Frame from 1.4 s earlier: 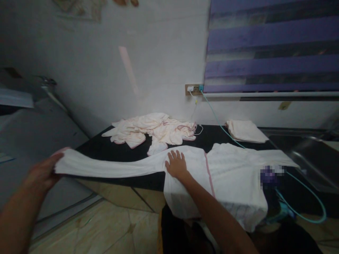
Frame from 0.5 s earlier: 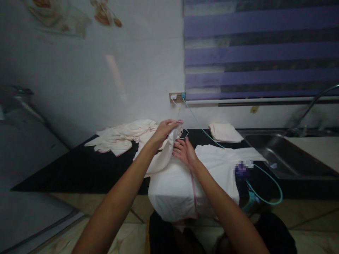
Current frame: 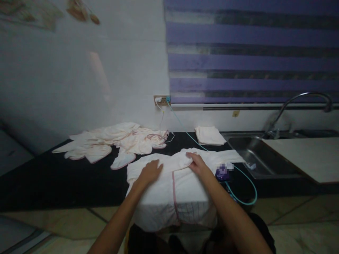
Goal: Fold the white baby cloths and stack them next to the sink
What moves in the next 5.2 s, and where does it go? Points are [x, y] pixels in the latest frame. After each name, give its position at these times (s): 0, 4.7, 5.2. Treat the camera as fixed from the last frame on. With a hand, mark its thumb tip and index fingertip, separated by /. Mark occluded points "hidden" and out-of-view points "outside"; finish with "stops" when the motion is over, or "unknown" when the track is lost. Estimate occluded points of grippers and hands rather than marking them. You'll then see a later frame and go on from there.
right hand: [186, 153]/[185, 154] [188, 169]/[191, 173] [189, 170]/[191, 175]

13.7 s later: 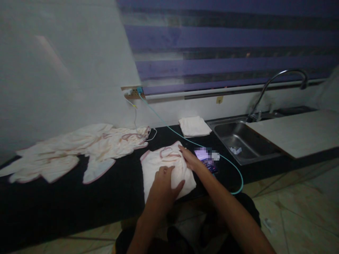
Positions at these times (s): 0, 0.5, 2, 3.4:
white baby garment with pink trim: [166, 169] [167, 174] [168, 178] [165, 178]
left hand: [181, 181]/[176, 169] [182, 188]/[182, 189] [159, 188]/[166, 176] [157, 211]/[167, 196]
right hand: [175, 146]/[171, 151] [173, 153]/[172, 149] [165, 170]/[165, 158] [175, 208]/[168, 190]

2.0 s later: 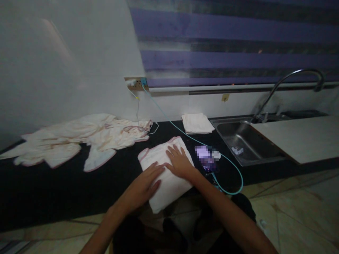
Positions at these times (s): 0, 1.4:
left hand: [157, 183]/[164, 171] [153, 206]/[164, 191]
right hand: [164, 166]/[165, 153] [171, 204]/[165, 186]

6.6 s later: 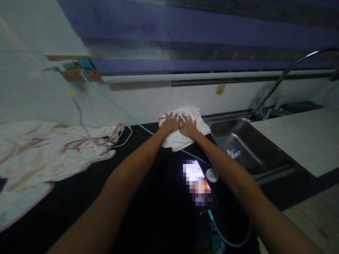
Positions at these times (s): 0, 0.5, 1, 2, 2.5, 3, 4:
left hand: [179, 121]/[179, 118] [179, 122]/[180, 116] [183, 123]/[182, 117] [135, 186]/[132, 190] [132, 172]/[143, 173] unknown
right hand: [180, 126]/[179, 117] [178, 124]/[178, 115] [178, 125]/[179, 116] [147, 164]/[144, 169] [125, 193]/[124, 195] [131, 182]/[131, 186] [131, 183]/[134, 187]

